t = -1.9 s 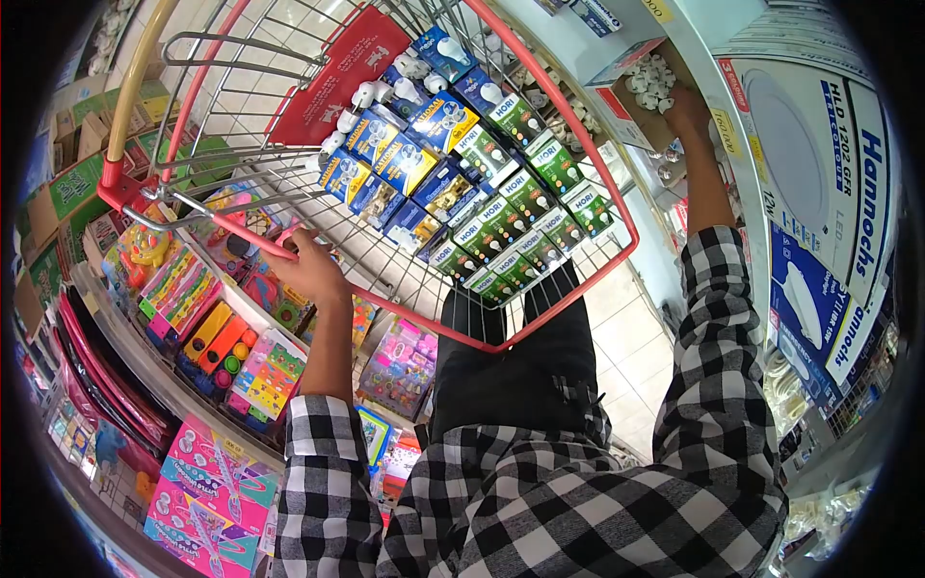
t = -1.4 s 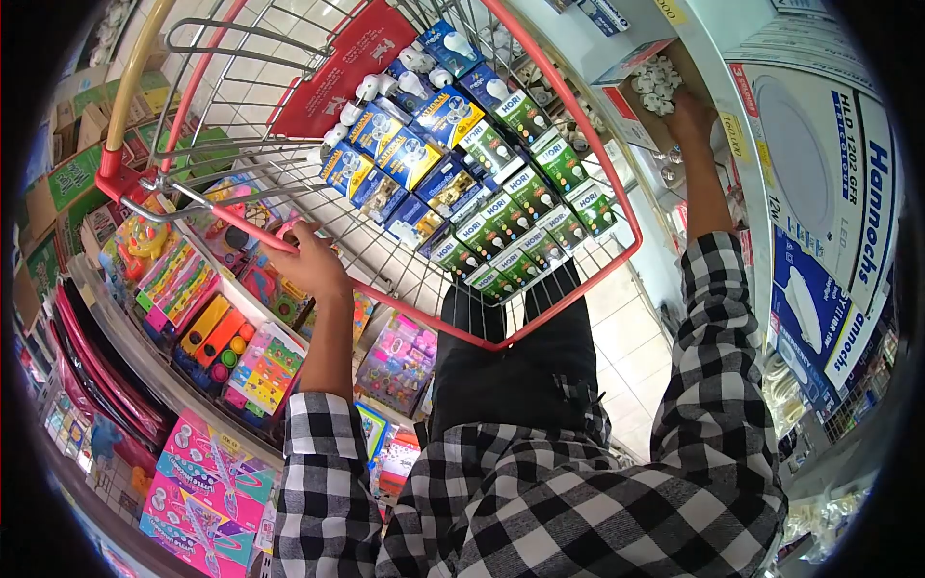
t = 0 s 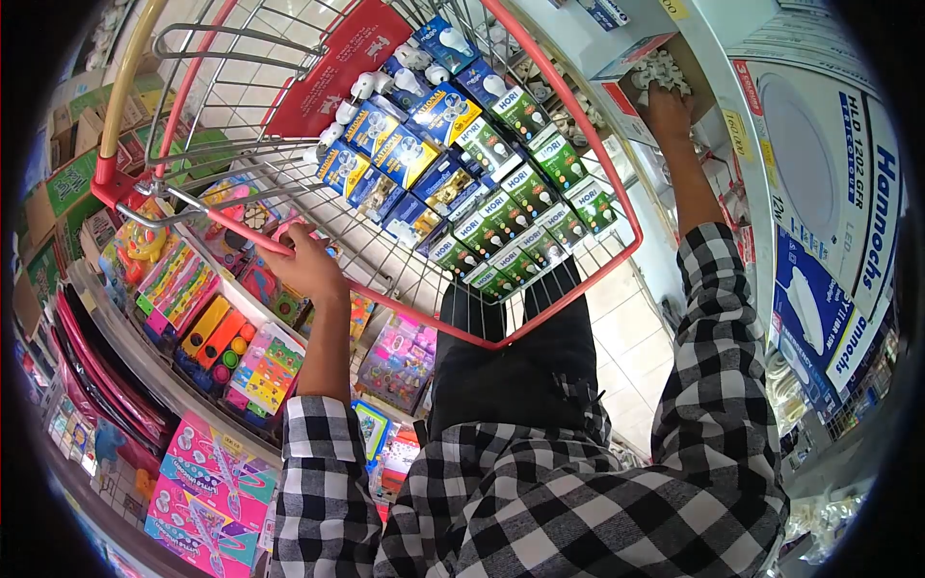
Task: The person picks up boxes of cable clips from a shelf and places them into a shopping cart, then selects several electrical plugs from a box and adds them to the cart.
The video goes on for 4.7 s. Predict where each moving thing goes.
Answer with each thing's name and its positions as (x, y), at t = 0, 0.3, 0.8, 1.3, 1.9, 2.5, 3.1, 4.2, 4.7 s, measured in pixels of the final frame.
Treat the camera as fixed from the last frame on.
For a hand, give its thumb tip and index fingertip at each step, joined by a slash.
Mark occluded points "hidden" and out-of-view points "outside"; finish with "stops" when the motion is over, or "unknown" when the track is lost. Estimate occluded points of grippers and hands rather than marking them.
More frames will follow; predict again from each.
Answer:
white electrical plug: hidden hidden hidden hidden (394, 57) (419, 121) (565, 145) (638, 74) (640, 78)
left hand: (291, 224)/(270, 223) (292, 224)/(273, 222) (290, 226)/(266, 222) (286, 226)/(271, 226) (279, 235)/(269, 230) (273, 234)/(264, 232) (271, 236)/(264, 232) (266, 245)/(265, 239) (265, 246)/(265, 241)
right hand: (644, 107)/(653, 89) (656, 108)/(658, 93) (665, 96)/(666, 96) (667, 90)/(658, 102) (393, 66)/(394, 50) (447, 103)/(417, 93) (599, 153)/(553, 111) (625, 83)/(631, 61) (629, 79)/(635, 64)

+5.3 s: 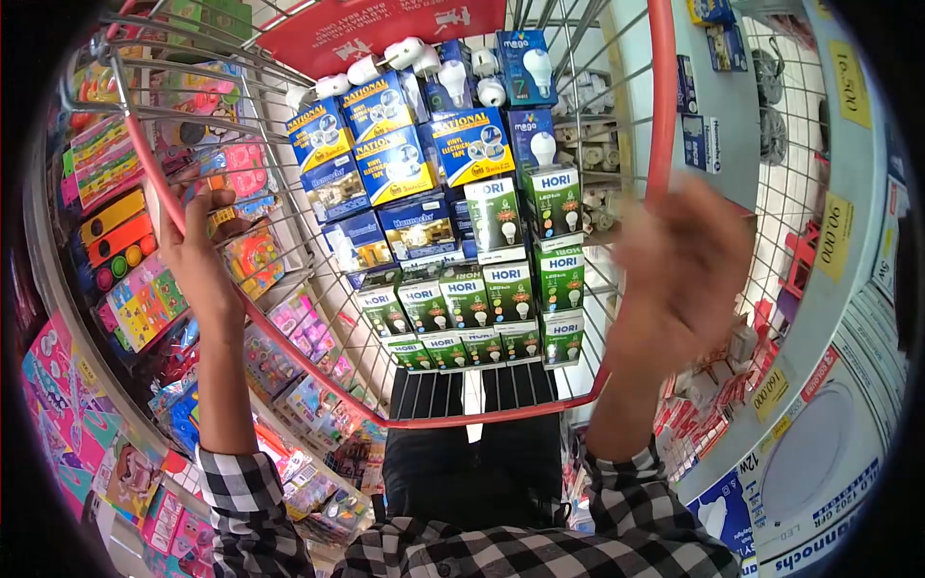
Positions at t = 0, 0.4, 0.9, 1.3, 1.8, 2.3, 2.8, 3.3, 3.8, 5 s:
white electrical plug: (403, 52) (404, 52) (446, 71) (475, 211) (492, 258) (548, 367) (694, 276) (681, 245) (680, 242) hidden
left hand: (198, 192)/(196, 174) (197, 191)/(196, 171) (198, 186)/(203, 163) (206, 187)/(207, 164) (214, 197)/(206, 166) (208, 199)/(199, 165) (211, 191)/(197, 161) (205, 191)/(220, 183) (206, 191)/(194, 160) (208, 199)/(196, 168)
right hand: (641, 223)/(658, 186) (398, 78)/(429, 55) (434, 84)/(468, 73) (527, 217)/(455, 193) (535, 286)/(502, 217) (534, 414)/(593, 341) (688, 286)/(707, 283) (672, 254)/(685, 241) (671, 255)/(685, 238) (730, 299)/(713, 298)

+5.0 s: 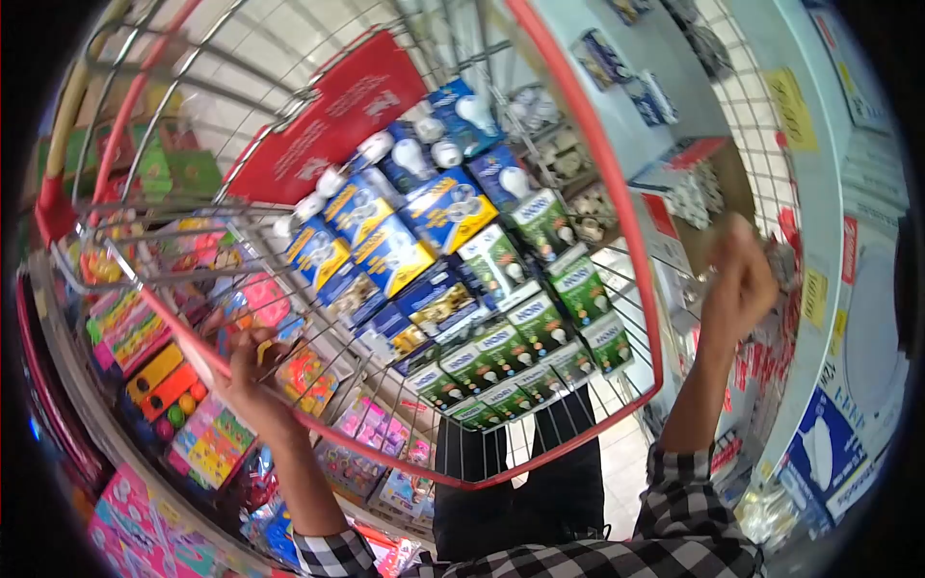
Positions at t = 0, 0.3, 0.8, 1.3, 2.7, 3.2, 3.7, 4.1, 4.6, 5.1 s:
white electrical plug: (376, 146) (376, 146) (372, 149) (407, 229) (704, 245) (691, 233) (683, 228) (681, 227) (683, 225) hidden
right hand: (733, 232)/(719, 240) (388, 241)/(384, 184) (378, 162)/(365, 146) (410, 263)/(404, 191) (721, 250)/(708, 224) (691, 246)/(705, 227) (683, 241)/(697, 228) (683, 242)/(698, 230) (689, 235)/(697, 230) (702, 228)/(712, 230)

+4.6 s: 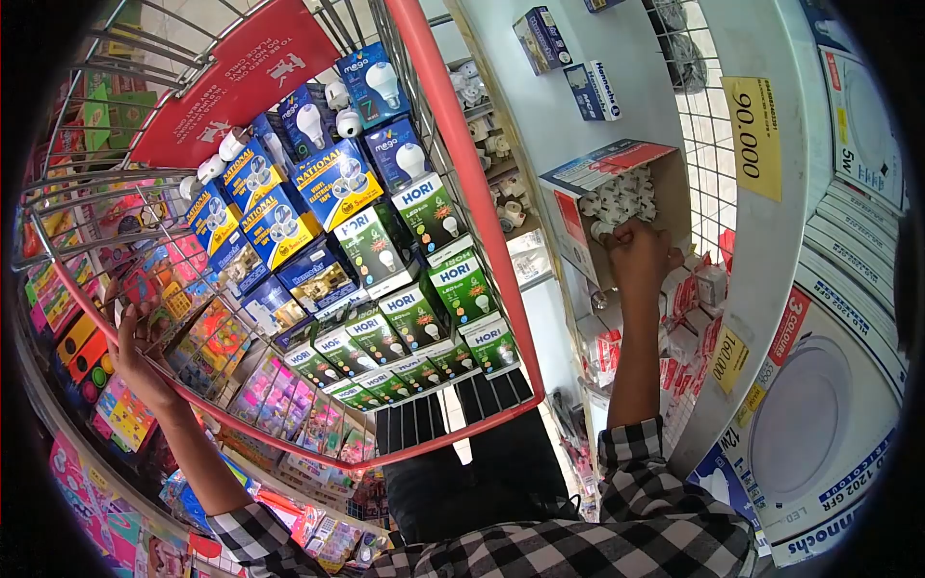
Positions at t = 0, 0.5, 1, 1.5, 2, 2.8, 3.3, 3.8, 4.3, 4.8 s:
white electrical plug: (233, 146) (233, 146) (233, 146) (233, 145) (248, 195) (386, 326) (642, 281) (598, 229) stops
right hand: (607, 242)/(618, 238) (618, 241)/(631, 244) (191, 185)/(201, 161) (240, 143)/(244, 126) (258, 220)/(269, 211) (437, 351)/(379, 279) (634, 305)/(665, 275) (593, 243)/(609, 225) stops

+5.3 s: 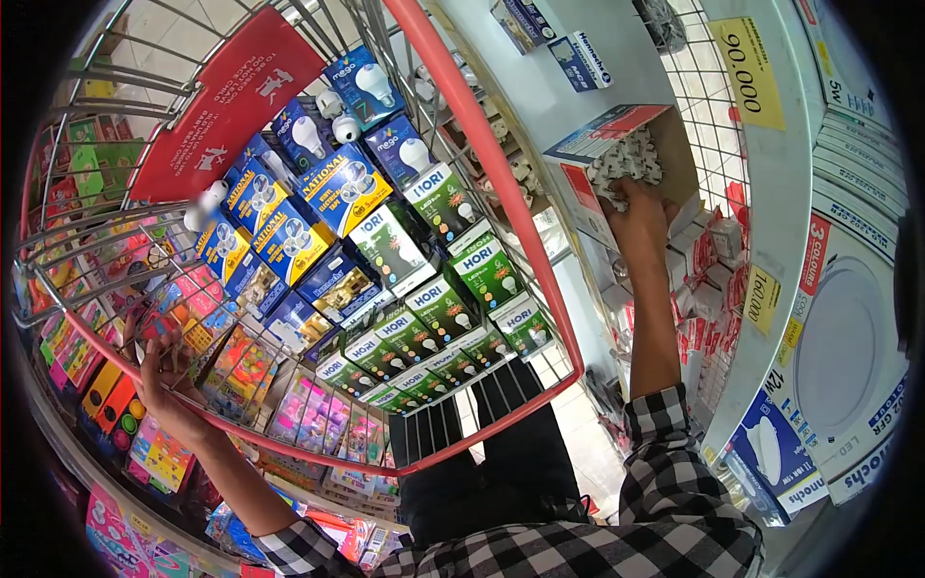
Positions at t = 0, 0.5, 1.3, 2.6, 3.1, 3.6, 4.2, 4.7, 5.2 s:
white electrical plug: (211, 197) (211, 197) (211, 197) (219, 188) (207, 195) (386, 343) (551, 319) (644, 219) (613, 215)
right hand: (605, 203)/(615, 189) (604, 202)/(615, 189) (218, 249)/(206, 217) (227, 195)/(212, 169) (212, 195)/(200, 173) (380, 407)/(357, 301) (567, 362)/(562, 255) (652, 233)/(661, 207) (612, 230)/(625, 212)

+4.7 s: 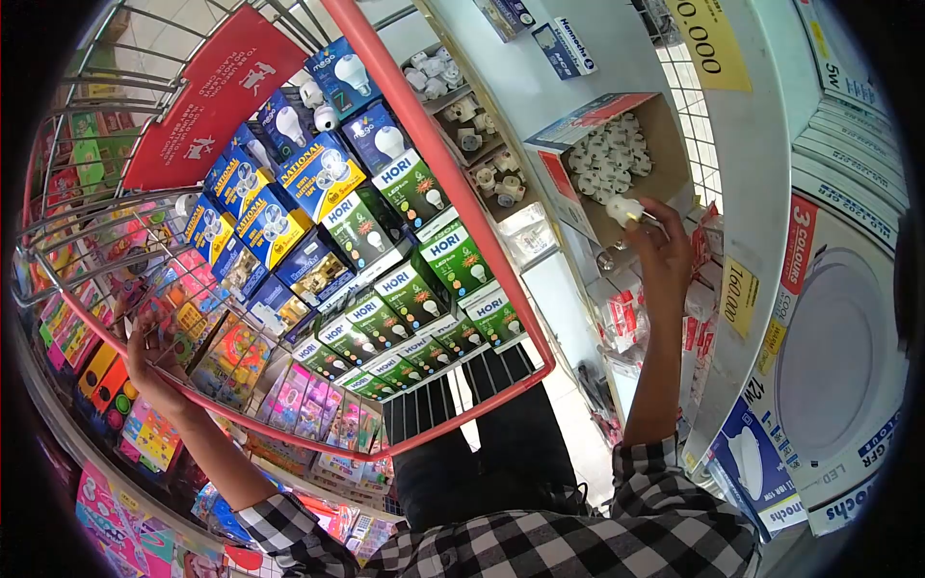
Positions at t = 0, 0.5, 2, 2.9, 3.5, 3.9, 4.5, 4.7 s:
white electrical plug: (624, 210) (596, 205) hidden hidden hidden hidden hidden hidden
white electrical plug: (186, 205) (186, 205) (186, 205) (185, 207) (176, 205) (239, 270) (339, 245) (351, 245)
right hand: (632, 224)/(643, 198) (593, 221)/(608, 203) (605, 206)/(608, 200) (175, 215)/(187, 202) (165, 220)/(175, 218) (223, 269)/(209, 232) (349, 263)/(324, 204) (367, 270)/(332, 215)

